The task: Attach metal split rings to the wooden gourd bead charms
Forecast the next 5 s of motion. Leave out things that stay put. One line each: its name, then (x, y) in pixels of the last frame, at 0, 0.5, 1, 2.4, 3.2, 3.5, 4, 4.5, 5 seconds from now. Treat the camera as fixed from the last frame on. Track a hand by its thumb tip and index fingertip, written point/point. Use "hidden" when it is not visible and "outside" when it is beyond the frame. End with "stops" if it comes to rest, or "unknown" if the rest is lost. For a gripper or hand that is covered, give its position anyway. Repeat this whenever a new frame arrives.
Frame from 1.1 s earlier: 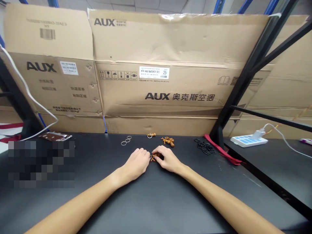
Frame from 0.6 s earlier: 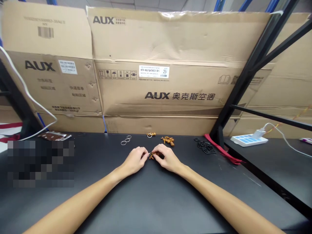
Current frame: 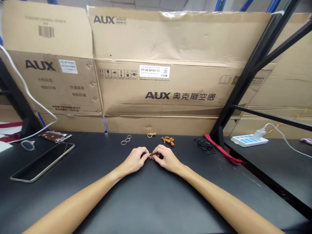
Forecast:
wooden gourd charm with split ring: (152, 156) (153, 156) (154, 156) (152, 157) (152, 156) (153, 155) (152, 156) (147, 137) (147, 137)
left hand: (149, 153)/(149, 158) (153, 158)/(150, 161) (151, 158)/(150, 160) (147, 157)/(147, 160) (150, 159)/(148, 160) (148, 157)/(147, 161) (148, 158)/(147, 162) (149, 158)/(148, 152) (148, 157)/(146, 150)
right hand: (154, 155)/(153, 157) (154, 157)/(152, 158) (154, 157)/(154, 157) (154, 157)/(152, 156) (153, 158)/(152, 157) (155, 154)/(154, 153) (154, 155)/(153, 154) (154, 156)/(152, 150) (153, 158)/(152, 148)

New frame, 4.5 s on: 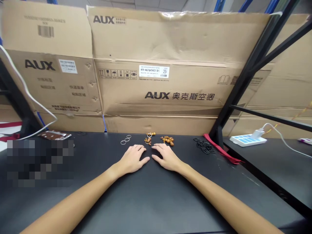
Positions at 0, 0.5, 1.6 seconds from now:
left hand: (149, 158)/(147, 152) (147, 157)/(146, 150) (142, 150)/(132, 145)
right hand: (153, 156)/(151, 149) (152, 157)/(151, 148) (156, 152)/(156, 145)

